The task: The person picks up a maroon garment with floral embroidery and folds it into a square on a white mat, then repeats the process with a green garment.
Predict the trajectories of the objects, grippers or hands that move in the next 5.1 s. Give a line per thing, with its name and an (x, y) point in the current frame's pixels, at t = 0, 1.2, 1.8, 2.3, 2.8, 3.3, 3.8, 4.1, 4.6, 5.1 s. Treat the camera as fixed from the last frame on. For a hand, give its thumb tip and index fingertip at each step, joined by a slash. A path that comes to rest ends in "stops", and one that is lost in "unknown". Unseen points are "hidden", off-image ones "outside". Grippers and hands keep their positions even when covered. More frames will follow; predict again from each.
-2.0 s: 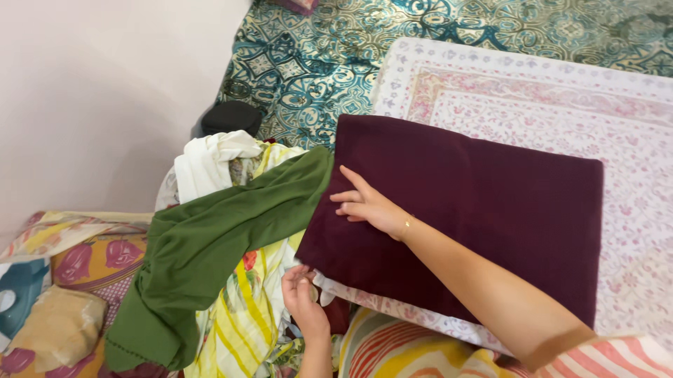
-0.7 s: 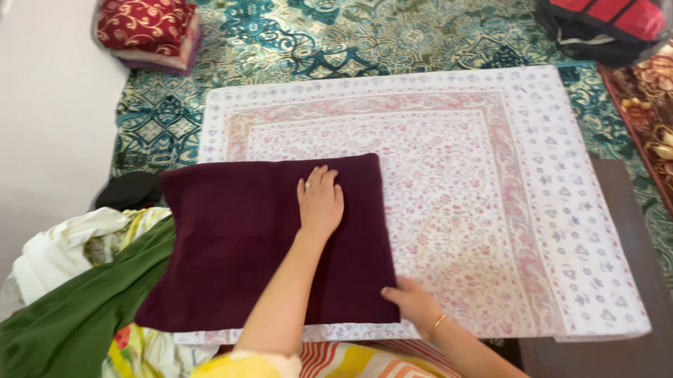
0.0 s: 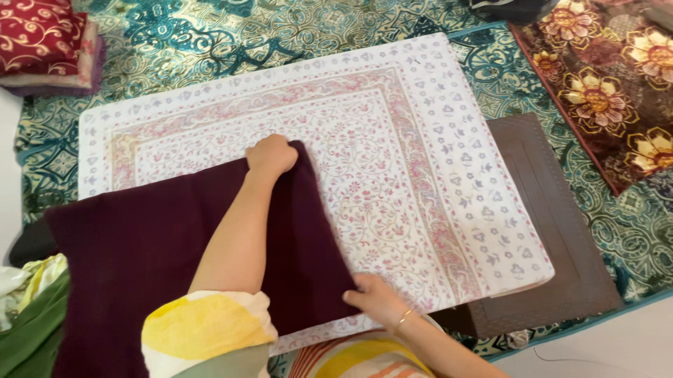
maroon embroidered garment: (195, 262) (302, 230) (303, 233) (303, 233) (303, 233) (303, 233) (299, 238) (296, 237) (262, 243) (237, 243)
left hand: (283, 156)/(286, 157) (230, 264)/(205, 248) (291, 209)/(272, 184) (223, 182)/(200, 164) (211, 173)/(189, 162) (284, 150)/(280, 126) (281, 184)/(273, 155) (294, 283)/(285, 237) (208, 329)/(233, 288) (178, 269)/(183, 262)
right hand: (347, 296)/(342, 299) (386, 244)/(395, 211) (329, 232)/(328, 200) (346, 176)/(342, 149) (377, 149)/(385, 121) (426, 194)/(438, 175) (420, 216)/(437, 187) (415, 224)/(428, 206) (303, 231)/(298, 196) (266, 262)/(249, 248)

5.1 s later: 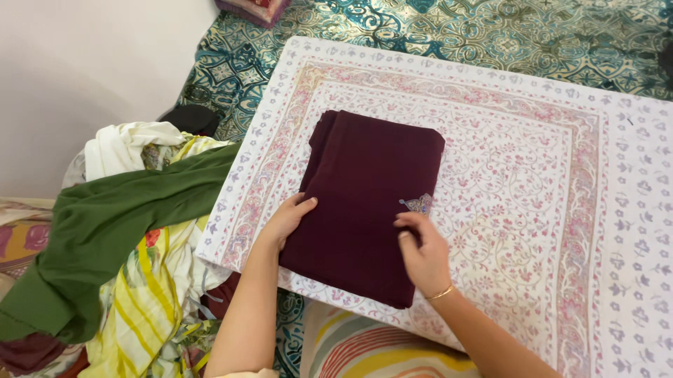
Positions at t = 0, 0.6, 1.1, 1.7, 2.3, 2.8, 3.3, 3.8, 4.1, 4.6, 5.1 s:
maroon embroidered garment: (366, 205) (360, 206) (356, 213) (357, 209) (534, 138) (473, 197) (477, 220) (476, 219) (476, 219) (461, 225) (465, 228)
left hand: (315, 199)/(315, 196) (299, 212)/(298, 203) (376, 182)/(396, 166) (421, 163)/(427, 160) (462, 34)/(461, 30) (395, 230)/(395, 228) (394, 260)/(399, 240) (445, 213)/(430, 177) (430, 204)/(415, 168) (391, 188)/(374, 183) (397, 187)/(395, 190)
right hand: (401, 235)/(396, 216) (384, 230)/(394, 196) (411, 274)/(414, 258) (397, 292)/(390, 275) (636, 198)/(653, 177) (539, 287)/(545, 277) (557, 327)/(547, 306) (523, 244)/(555, 225) (529, 244)/(567, 228) (539, 250)/(561, 254) (551, 253)/(558, 265)

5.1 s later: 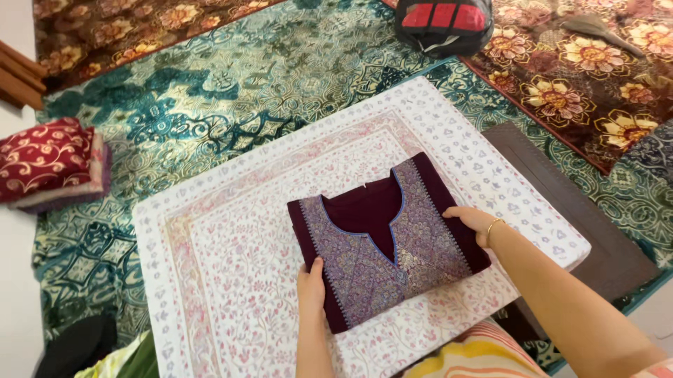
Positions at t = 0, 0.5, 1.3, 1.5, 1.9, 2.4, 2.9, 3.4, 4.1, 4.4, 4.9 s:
maroon embroidered garment: (386, 244) (432, 243) (576, 199) (555, 205) (549, 159) (533, 157) (533, 157) (533, 157) hidden hidden hidden
left hand: (318, 259)/(318, 259) (354, 231)/(365, 228) (568, 134)/(552, 140) (553, 147)/(537, 154) (551, 101)/(533, 105) (519, 134)/(508, 139) (525, 146)/(515, 145) (459, 213)/(445, 193) (324, 361)/(293, 354) outside outside
right hand: (444, 215)/(455, 216) (505, 226)/(495, 233) (644, 226)/(628, 230) (614, 231)/(601, 234) (587, 189)/(584, 190) (574, 243)/(568, 246) (579, 196)/(572, 194) (507, 207)/(500, 188) (364, 305)/(342, 284) (322, 336)/(302, 308) (288, 367)/(265, 340)

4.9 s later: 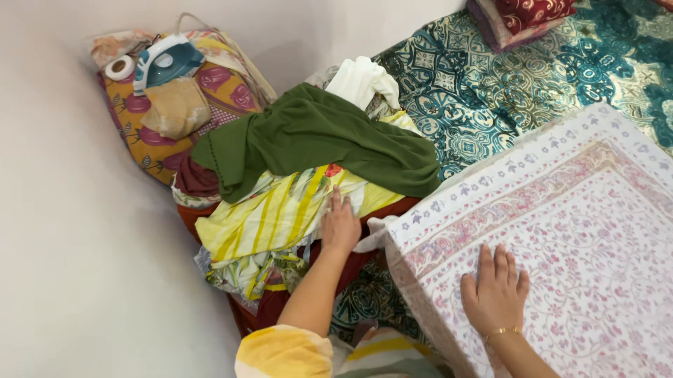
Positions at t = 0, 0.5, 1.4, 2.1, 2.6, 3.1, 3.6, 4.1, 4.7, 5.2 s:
green garment: (310, 142) (310, 142) (315, 145) (316, 181) (302, 173) (333, 162) outside outside outside outside
left hand: (355, 216)/(348, 195) (338, 173)/(335, 153) (336, 191)/(338, 193) (387, 291)/(356, 305) (88, 328)/(65, 324) (232, 178)/(230, 173) outside (627, 207)/(627, 210) (634, 191)/(630, 201) (435, 235)/(438, 242)
right hand: (469, 276)/(486, 248) (470, 278)/(491, 246) (469, 274)/(487, 245) (405, 188)/(400, 176) (432, 164)/(430, 158) (502, 102)/(500, 101) outside outside outside outside

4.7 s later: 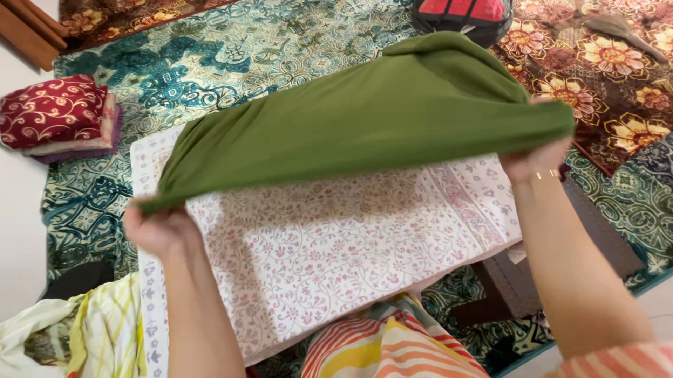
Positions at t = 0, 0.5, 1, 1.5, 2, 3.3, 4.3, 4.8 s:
green garment: (352, 121) (348, 207) (328, 179) (312, 190) (310, 190) (310, 190) (316, 185) (323, 195)
left hand: (137, 203)/(147, 206) (189, 326)/(198, 324) (205, 315)/(213, 326) (210, 309)/(220, 313) (278, 255)/(269, 244) (243, 228)/(238, 214) (298, 273)/(299, 283) (305, 267)/(305, 271)
right hand: (534, 185)/(535, 171) (534, 220)/(517, 208) (472, 126)/(486, 102) (404, 246)/(389, 234) (384, 264)/(372, 258) (316, 220)/(314, 215) (313, 212)/(300, 211) (313, 257)/(315, 258)

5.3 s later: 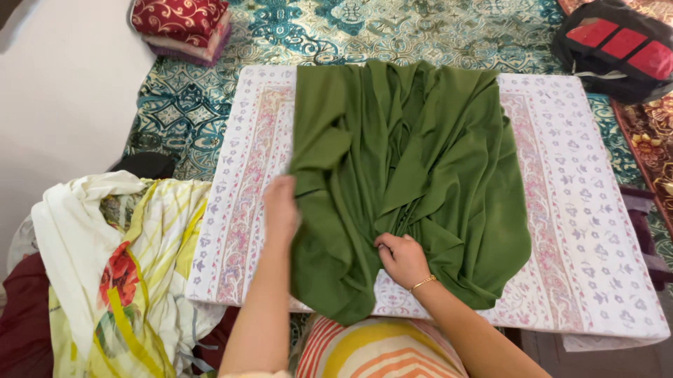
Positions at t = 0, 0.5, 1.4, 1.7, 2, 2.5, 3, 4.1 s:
green garment: (405, 184) (383, 180) (391, 181) (389, 182) (389, 182) (405, 175) (411, 180) (409, 181)
left hand: (289, 183)/(294, 182) (254, 206)/(249, 194) (266, 189)/(253, 168) (264, 181)/(258, 180) (226, 170)/(226, 171) (356, 167)/(346, 163) (379, 197)/(382, 199) (390, 214)/(393, 205)
right hand: (383, 249)/(376, 247) (386, 247)/(384, 226) (413, 184)/(414, 196) (409, 189)/(410, 200) (436, 187)/(436, 197) (391, 186)/(388, 184) (395, 199)/(391, 212) (434, 165)/(423, 177)

